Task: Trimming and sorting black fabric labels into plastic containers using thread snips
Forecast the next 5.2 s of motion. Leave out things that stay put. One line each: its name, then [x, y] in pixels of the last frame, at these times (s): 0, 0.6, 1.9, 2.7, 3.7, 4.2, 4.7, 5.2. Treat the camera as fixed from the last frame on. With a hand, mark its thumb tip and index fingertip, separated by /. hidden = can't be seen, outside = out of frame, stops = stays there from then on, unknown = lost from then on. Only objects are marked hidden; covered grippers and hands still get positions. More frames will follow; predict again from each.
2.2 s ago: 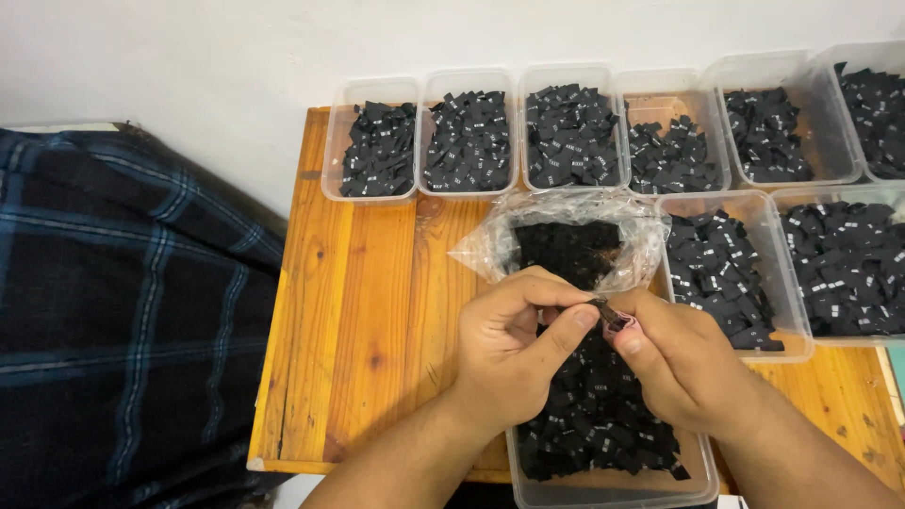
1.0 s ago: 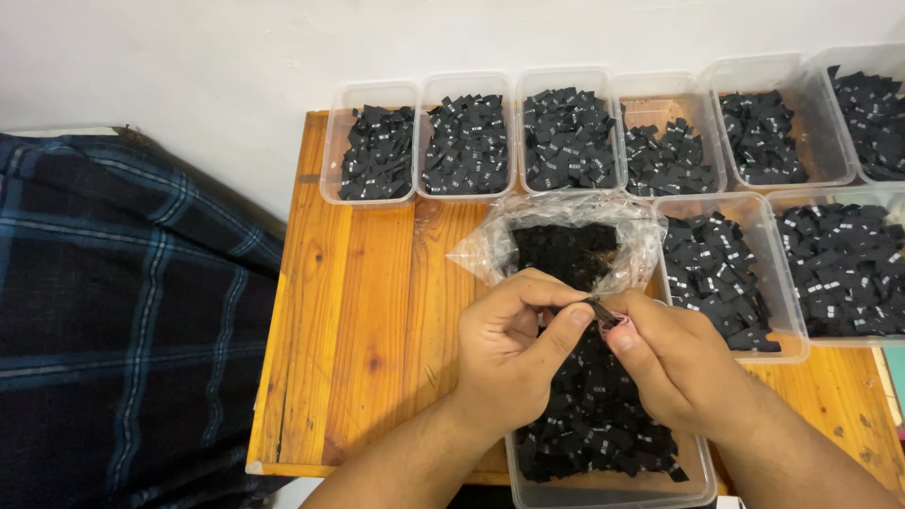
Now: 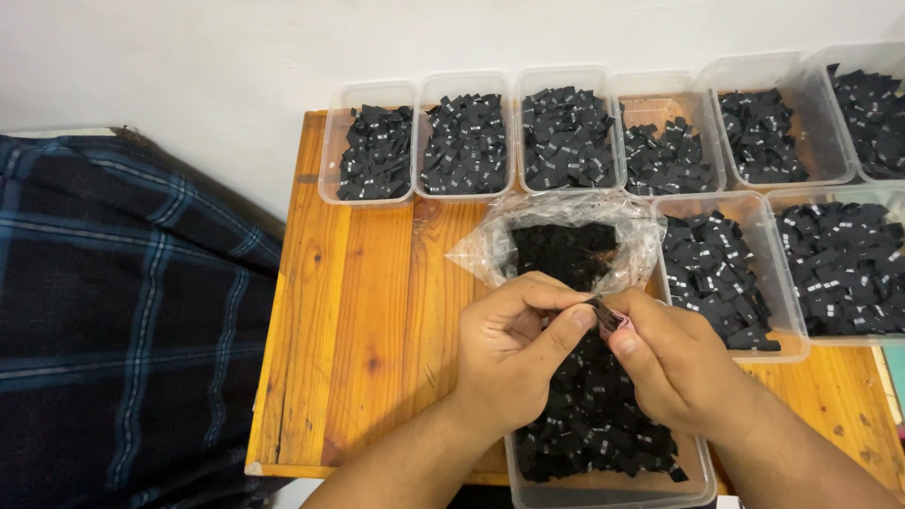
pink thread snips: [614, 320] [613, 321] [615, 322] [615, 321] [613, 319] [612, 319] [612, 317] [602, 299]
small black fabric label: [593, 301] [590, 301] [594, 305] [595, 305] [592, 305] [592, 304] [593, 301] [582, 285]
left hand: [585, 313]/[587, 306] [584, 312]/[584, 302] [586, 316]/[590, 305] [590, 316]/[593, 306] [586, 315]/[589, 308] [589, 314]/[593, 311] [590, 313]/[591, 309] [578, 294]/[581, 293]
right hand: [621, 332]/[603, 331] [620, 334]/[597, 325] [619, 339]/[597, 327] [620, 335]/[596, 320] [616, 332]/[600, 326] [615, 335]/[596, 319] [615, 330]/[602, 322] [603, 313]/[605, 322]

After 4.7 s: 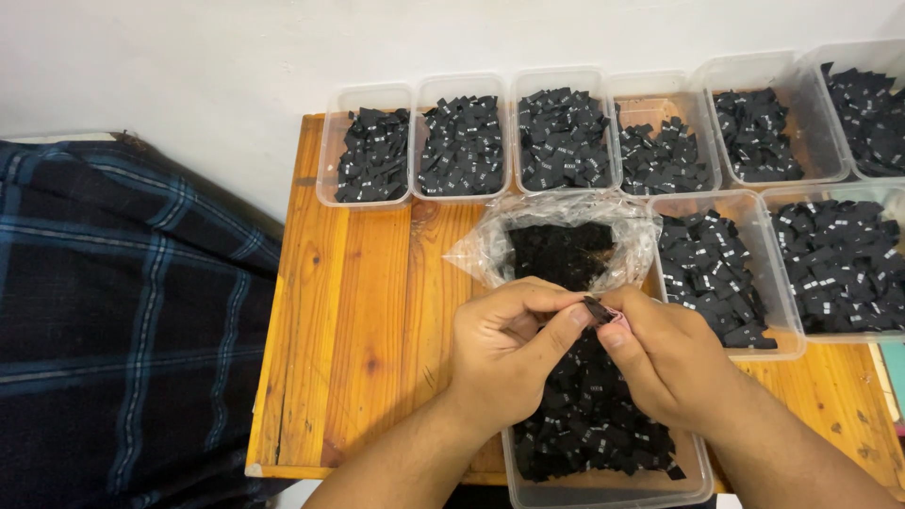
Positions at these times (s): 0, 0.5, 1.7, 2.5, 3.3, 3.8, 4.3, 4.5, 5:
pink thread snips: [608, 315] [598, 298] [600, 296] [597, 292] [601, 295] [603, 298] [602, 298] [604, 298] [610, 290]
small black fabric label: [587, 300] [577, 284] stops
left hand: [584, 311]/[585, 308] [572, 292]/[576, 292] [576, 295]/[578, 289] [573, 289]/[577, 284] [572, 283]/[574, 274] [579, 289]/[584, 286] [581, 290]/[584, 290] [580, 290]/[583, 290] [577, 288]/[581, 283]
right hand: [611, 329]/[599, 320] [599, 311]/[601, 321] [601, 311]/[600, 318] [602, 304]/[605, 320] [605, 299]/[595, 315] [605, 305]/[594, 318] [607, 304]/[592, 318] [607, 304]/[594, 320] [616, 293]/[602, 308]

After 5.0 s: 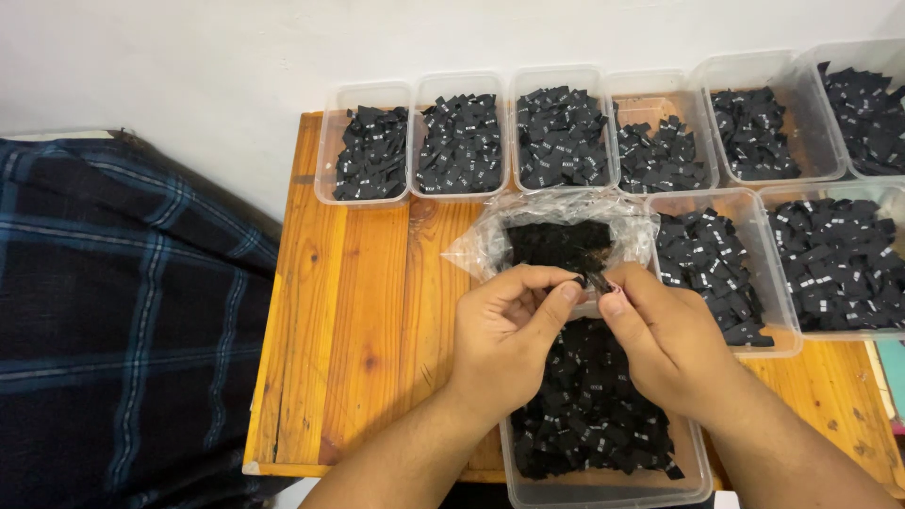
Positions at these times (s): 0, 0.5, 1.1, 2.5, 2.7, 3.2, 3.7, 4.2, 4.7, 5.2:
pink thread snips: [608, 287] [646, 306] [652, 306] [658, 299] [657, 301] [661, 299] [661, 293] [631, 295] [599, 300] [600, 301]
small black fabric label: [580, 281] [593, 294] [597, 298] [589, 295] [594, 297] [597, 303] [594, 296] [566, 279] [571, 286] [573, 286]
left hand: [575, 285]/[579, 280] [595, 301]/[596, 284] [592, 303]/[592, 268] [588, 304]/[585, 251] [588, 307]/[580, 249] [594, 310]/[594, 272] [601, 306]/[600, 290] [565, 285]/[569, 289] [568, 289]/[573, 291] [570, 290]/[574, 292]
right hand: [614, 291]/[599, 305] [612, 305]/[607, 283] [615, 305]/[612, 281] [612, 303]/[607, 289] [608, 306]/[608, 295] [613, 306]/[613, 304] [617, 295]/[614, 294] [615, 317]/[594, 283] [603, 313]/[591, 311] [605, 313]/[594, 311]

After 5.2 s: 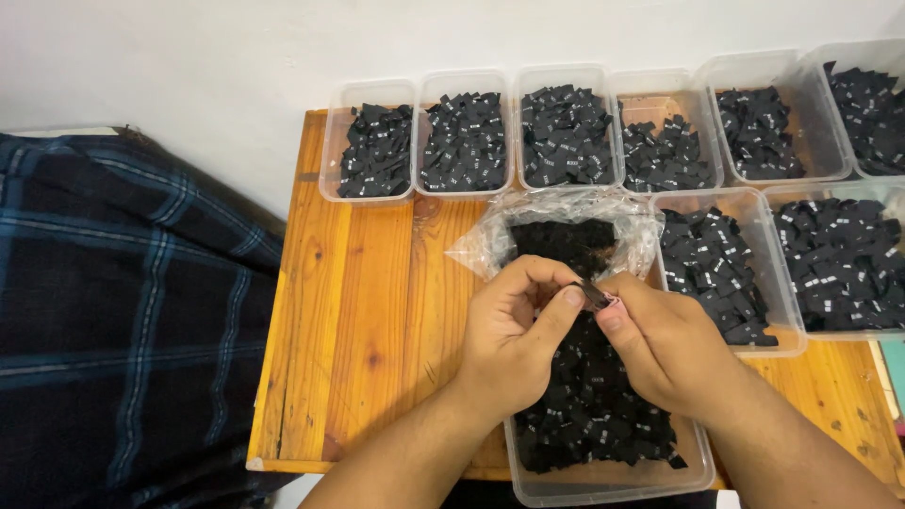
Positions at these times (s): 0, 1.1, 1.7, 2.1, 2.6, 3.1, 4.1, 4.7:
left hand: [575, 289]/[579, 291] [579, 286]/[582, 272] [590, 297]/[589, 281] [589, 296]/[588, 281] [592, 295]/[591, 282] [590, 296]/[589, 283] [577, 291]/[587, 289] [579, 296]/[588, 299]

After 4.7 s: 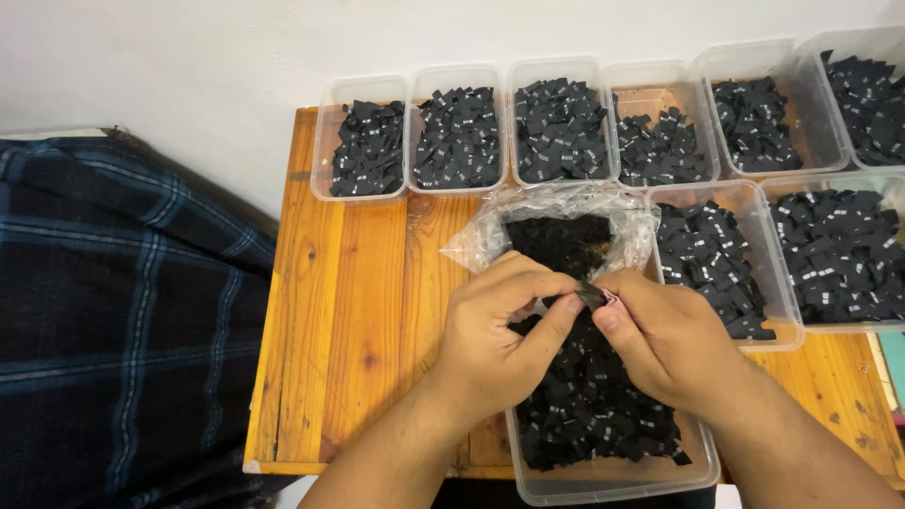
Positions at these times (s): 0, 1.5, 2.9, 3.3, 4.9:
pink thread snips: [601, 297] [627, 275] [809, 237] outside [643, 276]
small black fabric label: [577, 293] [568, 267] hidden hidden hidden
left hand: [574, 294]/[583, 297] [552, 278]/[571, 253] [585, 301]/[589, 266] [585, 304]/[599, 281] unknown
right hand: [605, 312]/[596, 302] [637, 282]/[611, 297] [745, 238]/[748, 245] outside [604, 300]/[580, 238]

